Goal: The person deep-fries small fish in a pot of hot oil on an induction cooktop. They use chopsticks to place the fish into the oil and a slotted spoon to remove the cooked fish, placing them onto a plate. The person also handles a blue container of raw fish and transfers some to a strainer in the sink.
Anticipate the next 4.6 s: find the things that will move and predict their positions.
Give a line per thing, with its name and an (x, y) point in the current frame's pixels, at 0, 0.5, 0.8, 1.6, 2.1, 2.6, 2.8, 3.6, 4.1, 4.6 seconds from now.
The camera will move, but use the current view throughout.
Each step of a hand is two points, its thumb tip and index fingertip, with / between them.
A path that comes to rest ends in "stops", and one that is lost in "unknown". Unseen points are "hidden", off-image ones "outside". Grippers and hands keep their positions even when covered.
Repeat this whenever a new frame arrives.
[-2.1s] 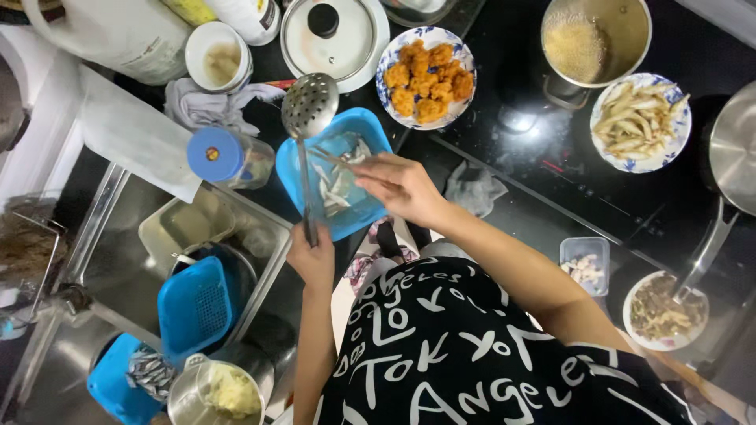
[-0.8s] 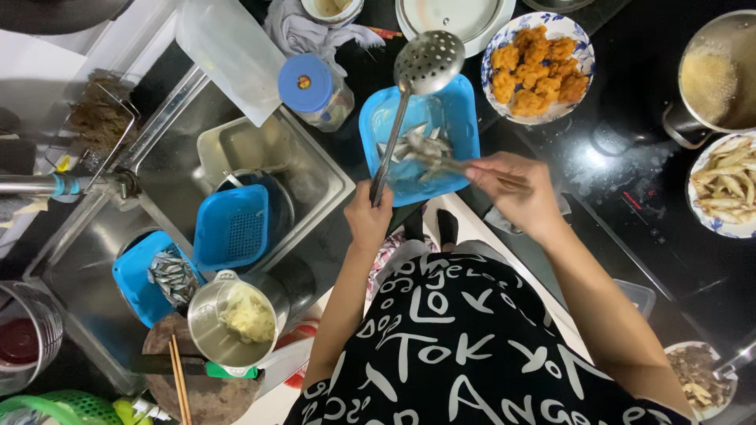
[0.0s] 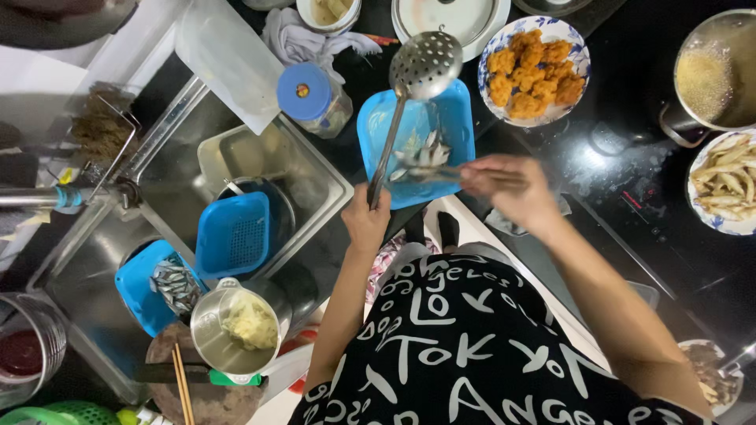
metal slotted spoon: (399, 109) (409, 108) (402, 109) (399, 109) (397, 111) (402, 110) (402, 114) (384, 119) (371, 121) (335, 100)
pair of wooden chopsticks: (463, 175) (468, 155) (482, 132) (458, 186) (475, 156) (464, 187) (481, 167) (471, 189) (510, 191) (678, 128)
blue square plastic container of raw fish: (416, 143) (416, 142) (418, 143) (418, 144) (418, 146) (420, 147) (417, 147) (415, 149) (410, 94) (410, 94)
left hand: (382, 187)/(373, 186) (384, 190)/(374, 191) (385, 189)/(375, 190) (386, 188)/(377, 188) (385, 190)/(376, 191) (387, 190)/(378, 191) (385, 191)/(376, 192) (380, 191)/(373, 193) (371, 192)/(361, 185) (357, 192)/(365, 196)
right hand: (464, 174)/(460, 170) (471, 171)/(467, 157) (485, 151)/(486, 134) (464, 189)/(466, 182) (485, 166)/(481, 156) (462, 192)/(456, 182) (477, 173)/(474, 164) (472, 192)/(473, 185) (525, 192)/(519, 188) outside/(728, 149)

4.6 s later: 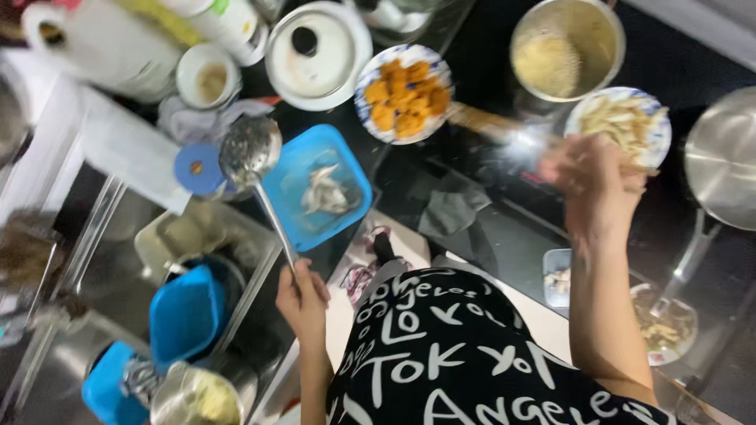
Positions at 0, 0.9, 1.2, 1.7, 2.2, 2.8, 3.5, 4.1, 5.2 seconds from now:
metal slotted spoon: (261, 191) (483, 143) (496, 139) (483, 140) (482, 144) (483, 144) (483, 148) (477, 149) (396, 143)
pair of wooden chopsticks: (537, 141) (601, 56) (606, 60) (592, 57) (608, 38) (621, 55) (615, 42) (617, 64) (525, 116)
left hand: (302, 265)/(313, 265) (411, 233)/(407, 237) (417, 230)/(413, 240) (412, 232)/(412, 241) (411, 233)/(409, 248) (409, 232)/(406, 248) (409, 234)/(408, 246) (406, 232)/(404, 248) (348, 243)/(360, 249)
right hand: (599, 142)/(579, 146) (591, 67)/(589, 66) (601, 70)/(599, 68) (584, 64)/(580, 62) (604, 50)/(604, 46) (618, 55)/(617, 54) (604, 60)/(602, 52) (618, 62)/(616, 65) (570, 121)/(551, 127)

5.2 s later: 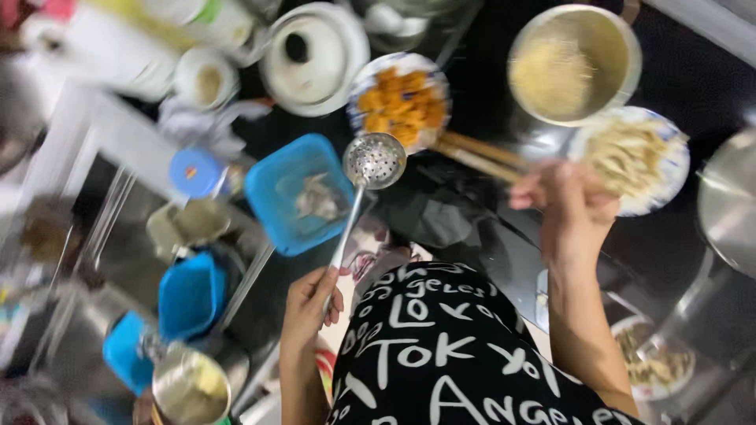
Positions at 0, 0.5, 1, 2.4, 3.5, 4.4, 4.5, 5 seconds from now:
metal slotted spoon: (358, 203) (298, 230) (311, 231) stops
pair of wooden chopsticks: (508, 168) (352, 205) (358, 221) stops
left hand: (333, 271)/(347, 275) (296, 275)/(314, 275) (280, 253)/(265, 246) (446, 266)/(447, 251) (447, 263)/(449, 248) (448, 263)/(450, 249) stops
right hand: (566, 166)/(546, 168) (362, 228)/(354, 211) (390, 246)/(369, 197) (598, 182)/(607, 187) (627, 200)/(634, 198) (606, 207)/(616, 205) (611, 207)/(626, 202) (604, 216)/(613, 208)

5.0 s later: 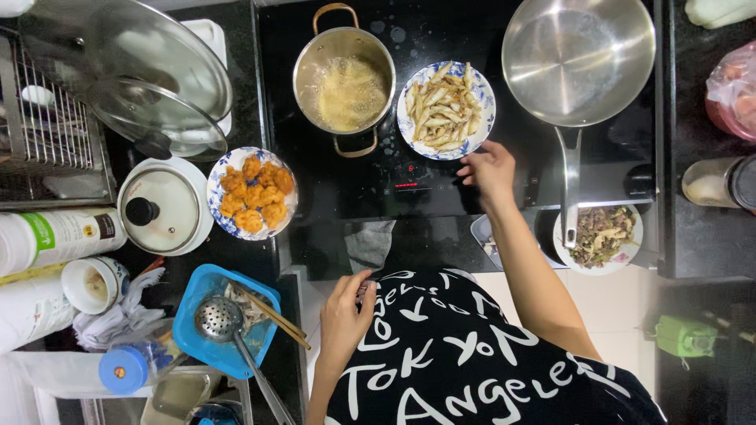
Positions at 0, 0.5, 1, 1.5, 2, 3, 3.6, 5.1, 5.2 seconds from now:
pair of wooden chopsticks: (272, 315) (272, 315) (272, 315) (272, 315) (272, 315) (314, 233) (429, 74) (370, 56) (351, 66)
small gray cloth: (370, 244) (370, 244) (372, 244) (371, 236) (345, 253) (356, 257) stops
left hand: (372, 287)/(369, 272) (368, 260)/(364, 241) (368, 252)/(367, 237) (361, 248)/(358, 231) (357, 283)/(342, 263) (307, 325)/(302, 309) (347, 290)/(345, 274) stops
right hand: (471, 153)/(476, 141) (404, 226)/(404, 213) (379, 252)/(363, 235) (384, 244)/(379, 234) (360, 251)/(354, 245) (319, 219)/(313, 220) (434, 58)/(428, 63) (366, 55)/(367, 48) (353, 67)/(350, 60)

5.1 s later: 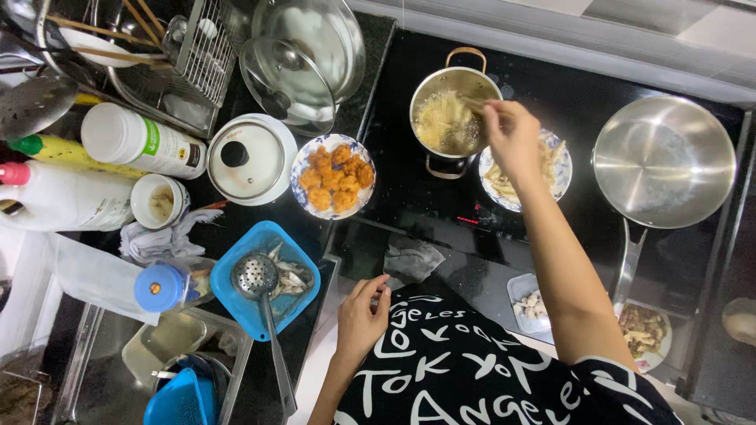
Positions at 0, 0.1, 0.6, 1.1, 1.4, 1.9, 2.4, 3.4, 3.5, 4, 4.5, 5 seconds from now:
pair of wooden chopsticks: (488, 109) (469, 110) (479, 135) (496, 110) (487, 117) (487, 128) (492, 119) (479, 139) (490, 130) (472, 143) (484, 133) (501, 132)
right hand: (486, 106)/(487, 101) (471, 111)/(468, 106) (485, 119)/(484, 119) (499, 107)/(500, 103) (492, 114)/(490, 109) (497, 121)/(493, 116) (496, 120)/(496, 115) (487, 132)/(483, 128) (499, 124)/(495, 120) (481, 134)/(477, 132) (495, 127)/(491, 124) (506, 124)/(505, 122)

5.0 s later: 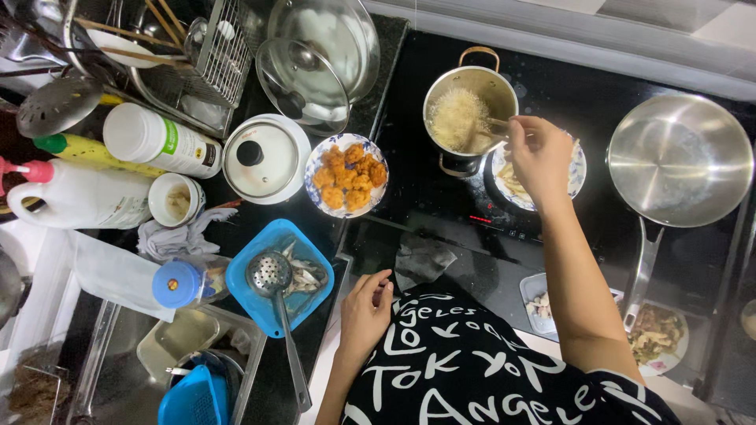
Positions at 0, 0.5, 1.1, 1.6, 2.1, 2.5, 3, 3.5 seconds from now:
pair of wooden chopsticks: (508, 130) (497, 125) (489, 130) (475, 134) (490, 118) (510, 119) (486, 135) (486, 130)
right hand: (513, 122)/(512, 120) (504, 122)/(503, 116) (499, 128)/(494, 121) (483, 123)/(477, 121) (496, 114)/(495, 112) (517, 120)/(513, 114) (492, 131)/(489, 127) (494, 128)/(491, 121)

